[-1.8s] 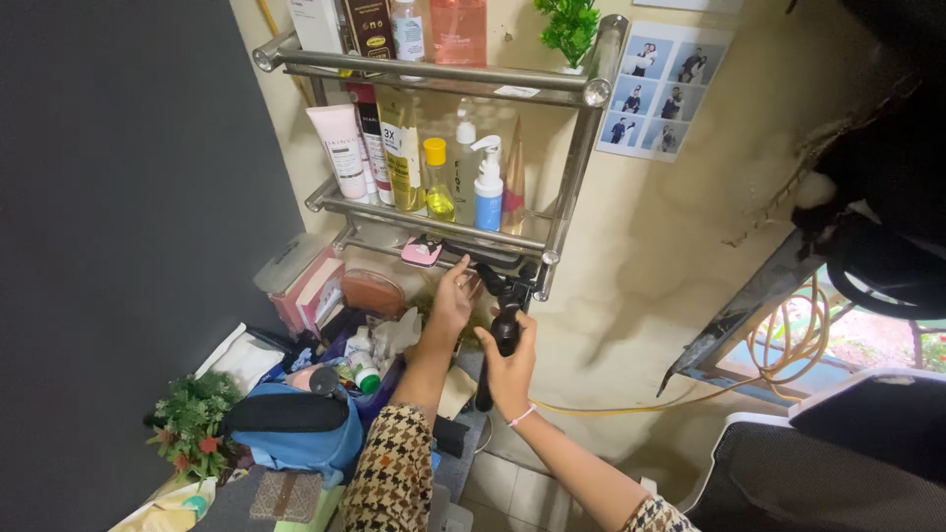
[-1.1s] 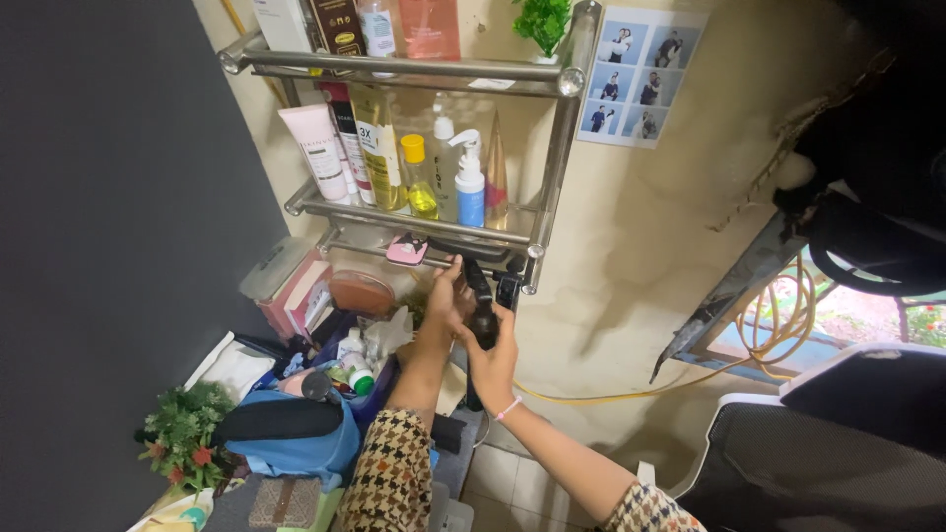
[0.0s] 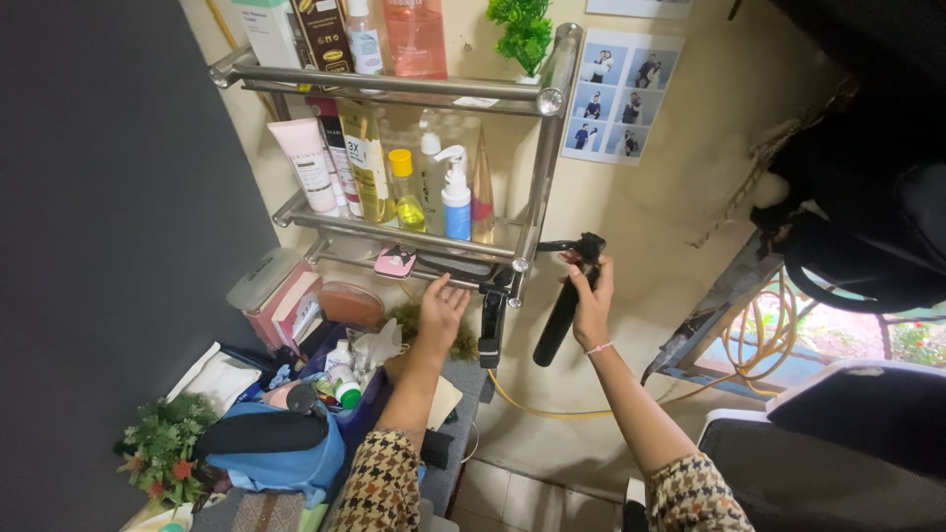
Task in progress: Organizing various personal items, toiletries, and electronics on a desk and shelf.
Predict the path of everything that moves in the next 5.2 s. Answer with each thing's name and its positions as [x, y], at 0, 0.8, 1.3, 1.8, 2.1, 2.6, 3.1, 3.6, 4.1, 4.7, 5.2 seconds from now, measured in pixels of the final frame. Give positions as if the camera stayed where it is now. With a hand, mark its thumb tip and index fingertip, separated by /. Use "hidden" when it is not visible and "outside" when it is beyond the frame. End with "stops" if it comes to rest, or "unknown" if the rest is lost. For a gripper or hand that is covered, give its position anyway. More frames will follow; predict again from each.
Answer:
black folded mini tripod with side handle: [568, 300] [518, 289] [529, 289] [534, 290] [559, 285] stops
black tripod with phone clamp: [492, 318] [492, 318] [492, 318] [492, 318] [482, 321] [487, 322] [496, 331] [512, 346] [537, 340] [537, 323] [535, 314]
left hand: [442, 278]/[449, 272] [446, 273]/[464, 267] [452, 268]/[489, 264] [455, 270]/[487, 269] [444, 282]/[469, 279] [469, 312]/[490, 316] [475, 314]/[494, 320] [488, 314]/[508, 315] [520, 323]/[507, 299] [531, 316]/[479, 289] [529, 311]/[470, 281]
right hand: [574, 265]/[580, 254] [533, 254]/[558, 226] [533, 261]/[553, 234] [539, 269]/[557, 242] [518, 326]/[518, 312] [479, 327]/[500, 300] [487, 328]/[506, 306] [503, 320]/[513, 306] [533, 321]/[530, 299] [548, 312]/[537, 291] [551, 307]/[543, 289]

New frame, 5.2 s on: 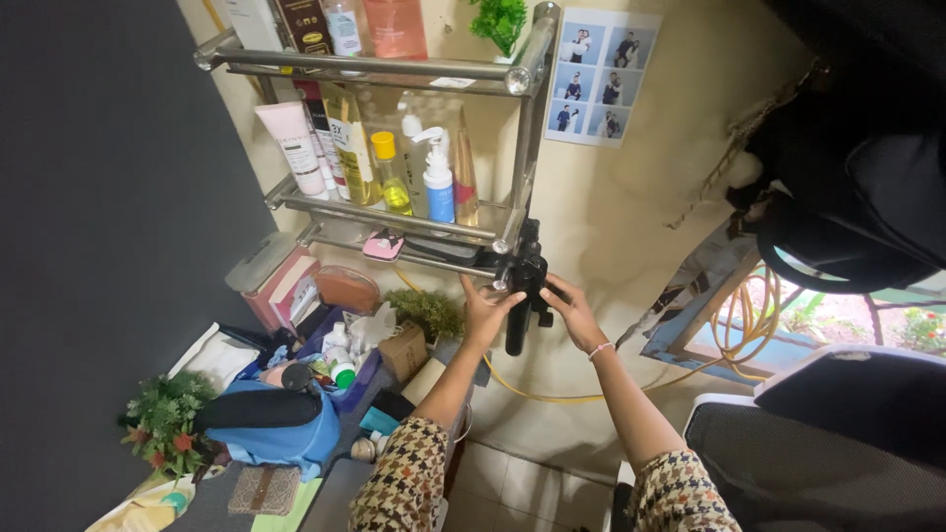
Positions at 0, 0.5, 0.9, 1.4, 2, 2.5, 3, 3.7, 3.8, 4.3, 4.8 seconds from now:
silver ASUS laptop: [337, 497] [337, 497] [337, 497] [337, 497] [337, 497] [337, 497] [337, 497] [337, 497] [337, 497] outside outside
left hand: [520, 294]/[464, 265] [514, 292]/[450, 273] [515, 293]/[458, 269] [519, 297]/[468, 268] [522, 301]/[473, 270] [511, 333]/[454, 287] [447, 416]/[401, 384] [353, 530]/[289, 518] outside outside outside
right hand: [541, 291]/[535, 273] [540, 291]/[538, 275] [539, 291]/[538, 274] [537, 293]/[542, 271] [541, 295]/[549, 269] [542, 315]/[572, 279] [469, 381]/[463, 345] [383, 466]/[360, 428] [370, 483]/[345, 447] outside [391, 530]/[384, 506]

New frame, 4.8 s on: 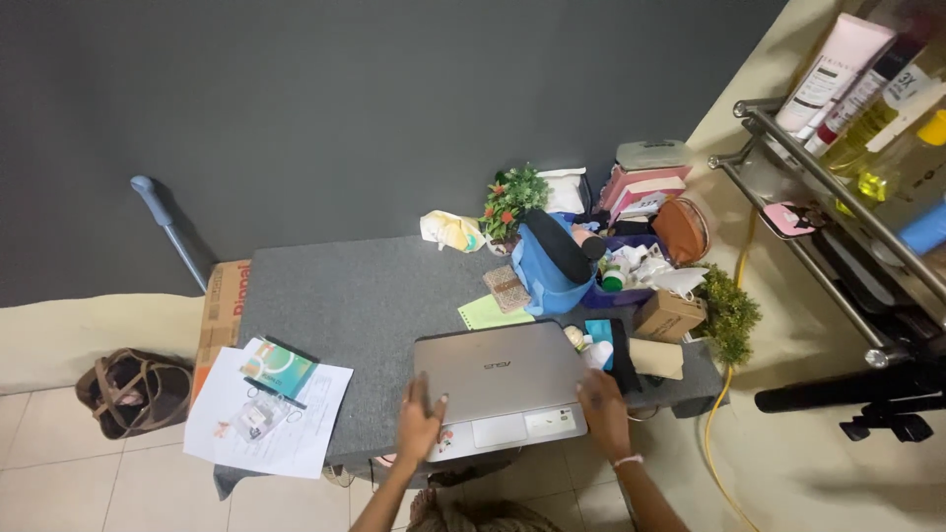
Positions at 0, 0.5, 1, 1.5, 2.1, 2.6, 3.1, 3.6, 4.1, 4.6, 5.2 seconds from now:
silver ASUS laptop: [498, 380] [495, 388] [493, 395] [493, 394] [491, 396] [451, 359] [389, 298] [367, 279] [364, 277] [367, 288] [364, 288]
left hand: [445, 398]/[423, 372] [424, 418]/[419, 410] [429, 437]/[412, 427] [432, 438]/[411, 419] [428, 404]/[418, 410] [382, 373]/[376, 387] [322, 307]/[314, 322] [303, 290]/[297, 304] [301, 287]/[290, 294] [309, 304]/[287, 307] [359, 320]/[344, 285]
right hand: [574, 387]/[581, 371] [580, 407]/[583, 393] [569, 427]/[579, 412] [563, 416]/[574, 402] [553, 394]/[565, 405] [512, 362]/[533, 380] [445, 296]/[463, 310] [417, 275]/[436, 293] [415, 273]/[429, 290] [422, 300]/[437, 289] [486, 302]/[497, 280]

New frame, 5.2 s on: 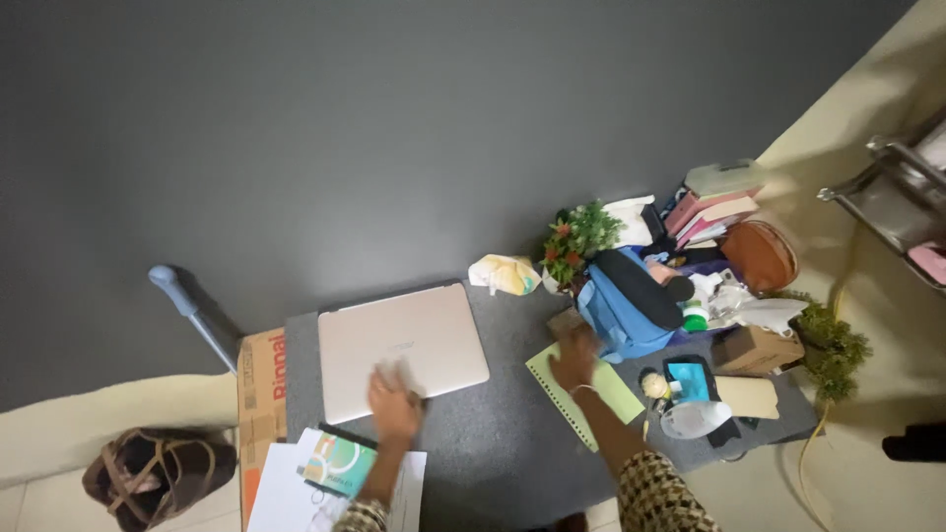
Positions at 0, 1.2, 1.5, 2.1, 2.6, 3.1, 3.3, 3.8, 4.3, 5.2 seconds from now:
brown patterned wallet: [569, 328] [577, 357] [632, 322] outside hidden hidden hidden hidden hidden hidden
left hand: [413, 395]/[393, 356] [537, 349]/[537, 347] [588, 317]/[581, 304] outside unknown
right hand: [547, 356]/[558, 330] [574, 385]/[576, 337] [627, 339]/[642, 298] outside unknown

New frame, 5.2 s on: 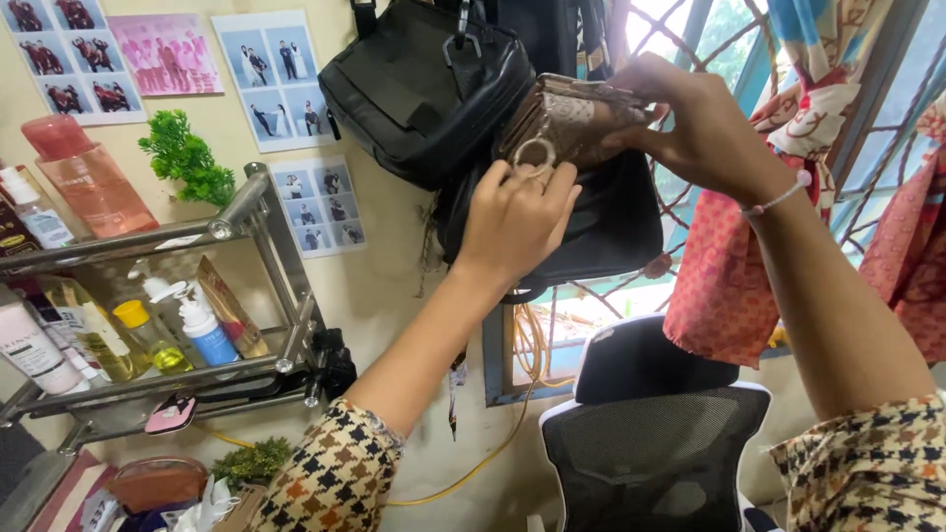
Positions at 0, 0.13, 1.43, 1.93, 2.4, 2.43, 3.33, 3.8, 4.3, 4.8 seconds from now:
black backpack: [584, 219] [588, 221] [589, 218] [403, 311] [403, 311] [403, 311] hidden hidden hidden hidden
pink translucent bottle: [89, 180] [89, 180] [89, 180] [89, 180] [89, 180] [89, 180] [89, 180] [89, 180] [89, 180] [39, 204]
left hand: [575, 188]/[561, 182] [580, 188]/[560, 184] [553, 201]/[565, 146] [360, 317]/[353, 265] outside outside outside outside outside outside
right hand: [606, 146]/[613, 84] [608, 147]/[611, 85] [590, 129]/[590, 139] [479, 180]/[478, 164] [184, 474]/[130, 430] [179, 496]/[126, 453] outside outside outside [28, 151]/[54, 151]

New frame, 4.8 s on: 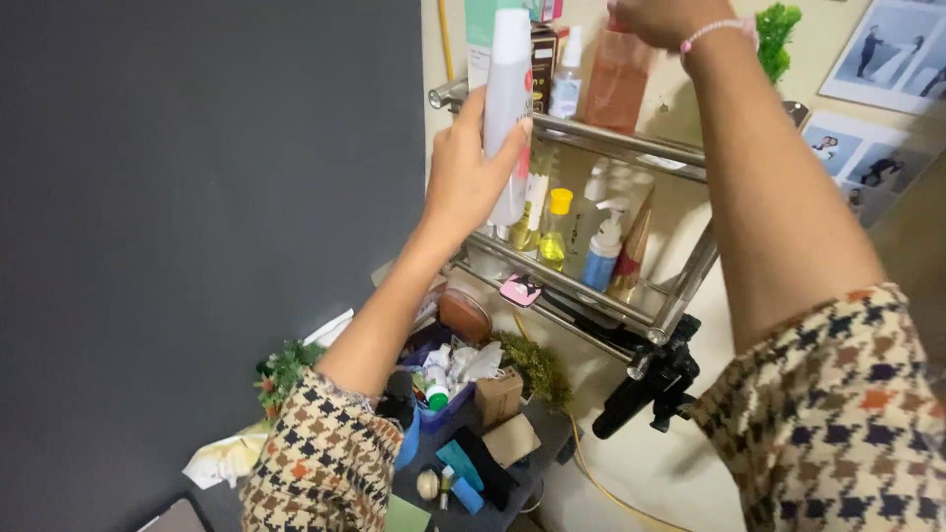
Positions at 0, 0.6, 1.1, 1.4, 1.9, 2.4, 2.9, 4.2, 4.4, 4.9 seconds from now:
white Air Mawar rose water bottle: [507, 118] [484, 133] [501, 104] [561, 37] [657, 23] [642, 41] [645, 52] [608, 47] [599, 44] [594, 44]
pink translucent bottle: [618, 74] [596, 42] [568, 32] [568, 32] [568, 32] [568, 32] [568, 32] [568, 32] [568, 32] hidden
left hand: [527, 123]/[506, 88] [505, 150]/[490, 117] [520, 122]/[507, 85] [587, 32]/outside [566, 43]/outside [568, 34]/[568, 14] [566, 29]/[562, 22] [564, 38]/[561, 16] [561, 32]/[554, 19] [563, 29]/[556, 13]
right hand: [613, 11]/[622, 17] [588, 10]/outside outside [580, 10]/outside [660, 2]/outside [646, 27]/outside [648, 18]/[671, 2] [629, 0]/outside [614, 1]/outside outside/[610, 1]

